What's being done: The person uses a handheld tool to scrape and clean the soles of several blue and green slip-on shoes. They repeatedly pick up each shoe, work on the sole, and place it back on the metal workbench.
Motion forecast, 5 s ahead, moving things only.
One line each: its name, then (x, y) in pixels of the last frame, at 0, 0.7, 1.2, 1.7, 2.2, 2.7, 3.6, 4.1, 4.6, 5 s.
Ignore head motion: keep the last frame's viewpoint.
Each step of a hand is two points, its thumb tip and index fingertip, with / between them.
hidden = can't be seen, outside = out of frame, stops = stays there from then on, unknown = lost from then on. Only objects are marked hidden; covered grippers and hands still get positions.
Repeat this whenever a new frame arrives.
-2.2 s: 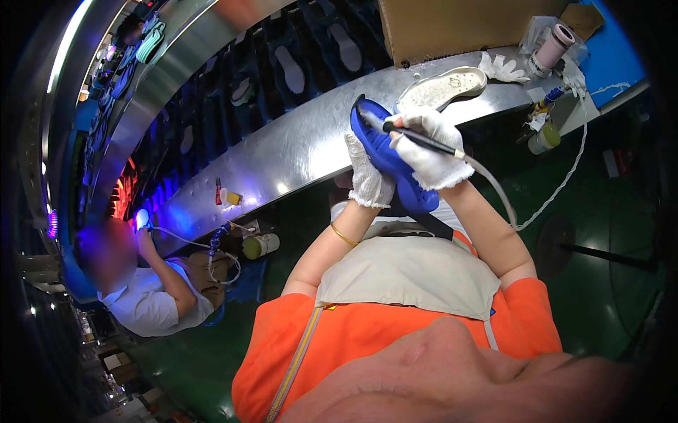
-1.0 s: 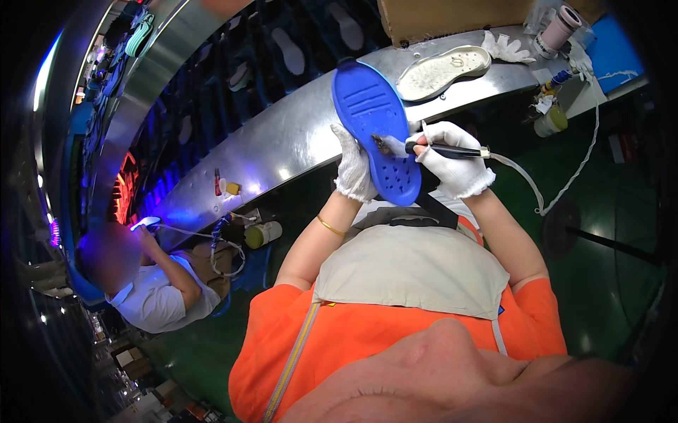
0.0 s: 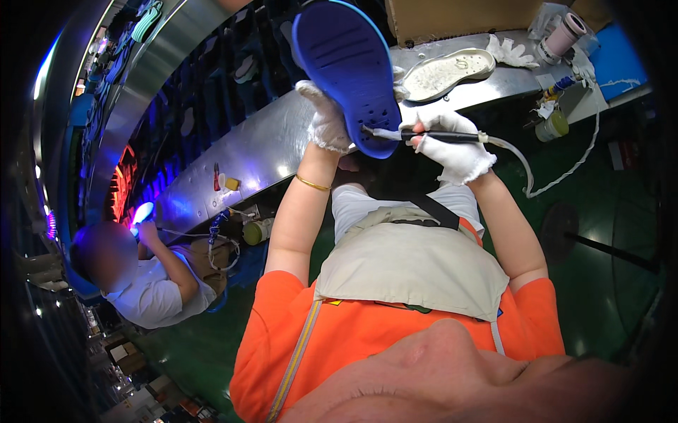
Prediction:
blue shoe sole: (353, 82) (379, 88) (372, 90) (337, 110) (396, 131) (383, 118) (383, 92) (370, 77) (372, 69) (388, 76)
black brush tool with hose: (429, 135) (430, 136) (431, 112) (444, 113) (433, 123) (434, 132) (442, 123) (427, 153) (431, 147) (430, 141)
left hand: (288, 89)/(379, 59) (362, 52)/(393, 75) (363, 49)/(389, 69) (305, 77)/(356, 79) (360, 103)/(401, 98) (336, 100)/(385, 89) (331, 99)/(385, 80) (318, 94)/(371, 70) (324, 72)/(375, 60) (340, 62)/(395, 62)
right hand: (415, 140)/(415, 132) (413, 152)/(410, 146) (417, 124)/(414, 116) (429, 124)/(429, 110) (409, 124)/(412, 112) (414, 138)/(413, 126) (424, 129)/(423, 119) (409, 159)/(407, 150) (413, 157)/(412, 149) (416, 150)/(417, 138)

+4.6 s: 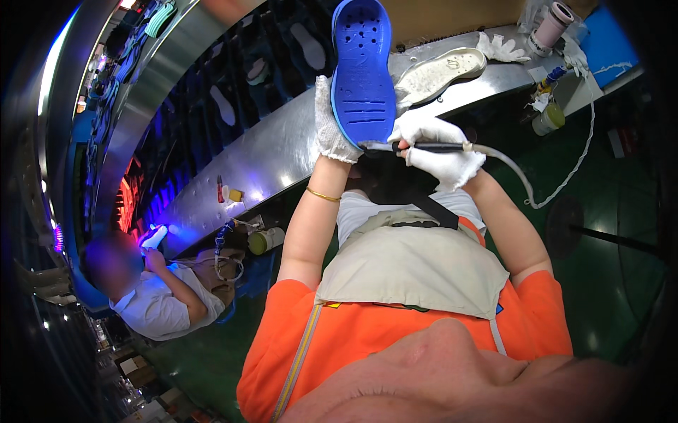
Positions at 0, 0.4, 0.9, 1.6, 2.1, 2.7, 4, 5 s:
blue shoe sole: (362, 74) (378, 79) (408, 103) (404, 117) (374, 91) (390, 107) outside hidden
mint green shoe sole: (160, 19) (160, 19) (160, 19) (160, 19) (160, 19) (160, 19) (160, 19) (217, 48)
black brush tool with hose: (424, 146) (422, 140) (426, 139) (449, 127) (431, 135) (429, 104) (466, 109) (454, 122)
left hand: (317, 80)/(365, 66) (332, 70)/(384, 65) (378, 78)/(399, 88) (383, 85)/(407, 101) (340, 93)/(378, 83) (360, 104)/(393, 91) outside (200, 41)/(225, 23)
right hand: (407, 157)/(405, 149) (409, 149)/(408, 137) (417, 156)/(412, 149) (447, 143)/(439, 137) (406, 149)/(403, 144) (405, 101)/(405, 95) (448, 115)/(455, 103) (437, 125)/(440, 109)

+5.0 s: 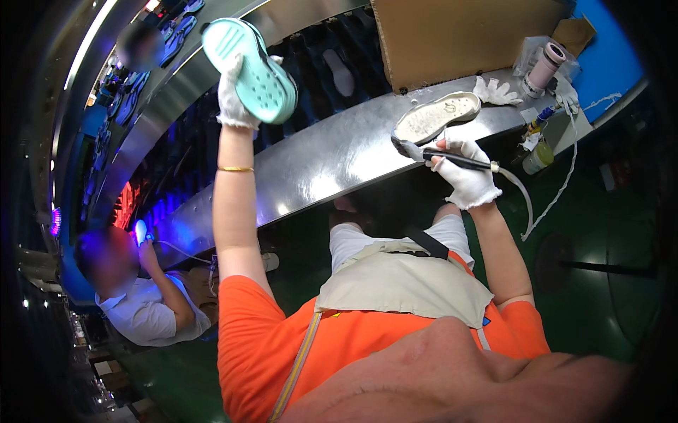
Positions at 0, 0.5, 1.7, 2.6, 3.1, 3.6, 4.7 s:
mint green shoe sole: (250, 70) (379, 174) (387, 181) (374, 161) (335, 133) (350, 121) (366, 134)
black brush tool with hose: (449, 158) (434, 152) (412, 178) (422, 187) (418, 180) (419, 172) (423, 161)
left hand: (237, 59)/(260, 47) (334, 143)/(386, 134) (341, 155)/(378, 145) (334, 158)/(389, 149) (291, 151)/(362, 113) (305, 134)/(377, 107) (364, 105)/(378, 114)
right hand: (435, 160)/(438, 146) (419, 155)/(421, 144) (396, 176)/(396, 164) (405, 190)/(408, 183) (398, 182)/(400, 178) (403, 180)/(403, 170) (408, 175)/(406, 170)

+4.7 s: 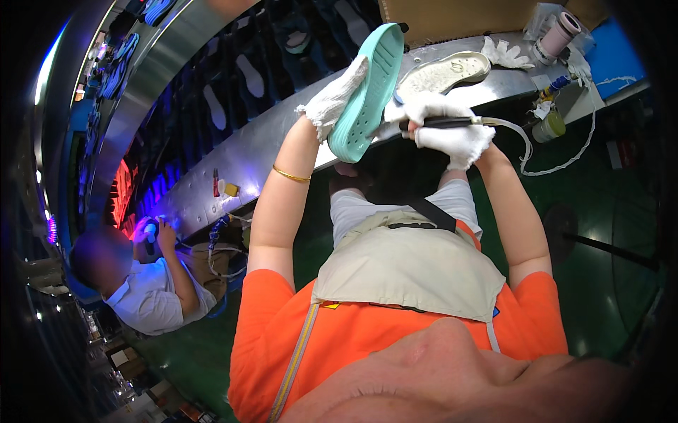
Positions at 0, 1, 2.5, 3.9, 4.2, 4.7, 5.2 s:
mint green shoe sole: (368, 93) (390, 135) (372, 91) (374, 72) (395, 85) (414, 112) (406, 123)
black brush tool with hose: (432, 124) (442, 102) (443, 118) (436, 144) (422, 148) (432, 136) (459, 131)
left hand: (364, 62)/(379, 71) (357, 107)/(403, 103) (318, 105)/(374, 83) (323, 71)/(378, 60) (355, 65)/(400, 68) (393, 84)/(411, 98) (384, 89)/(407, 104)
right hand: (415, 138)/(413, 133) (421, 106)/(423, 93) (421, 121)/(421, 110) (420, 156)/(419, 142) (410, 160)/(406, 148) (420, 150)/(413, 142) (454, 145)/(446, 136)

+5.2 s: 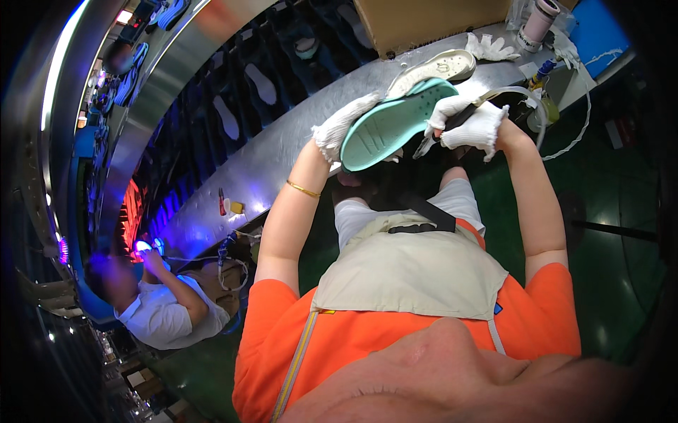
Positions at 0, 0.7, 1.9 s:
mint green shoe sole: (396, 125) (367, 97) (361, 99)
black brush tool with hose: (447, 126) (414, 131) (425, 94)
left hand: (371, 95)/(396, 107) (333, 102)/(371, 90) (326, 97)/(368, 89)
right hand: (443, 140)/(435, 132) (391, 140)/(391, 132) (406, 105)/(403, 92)

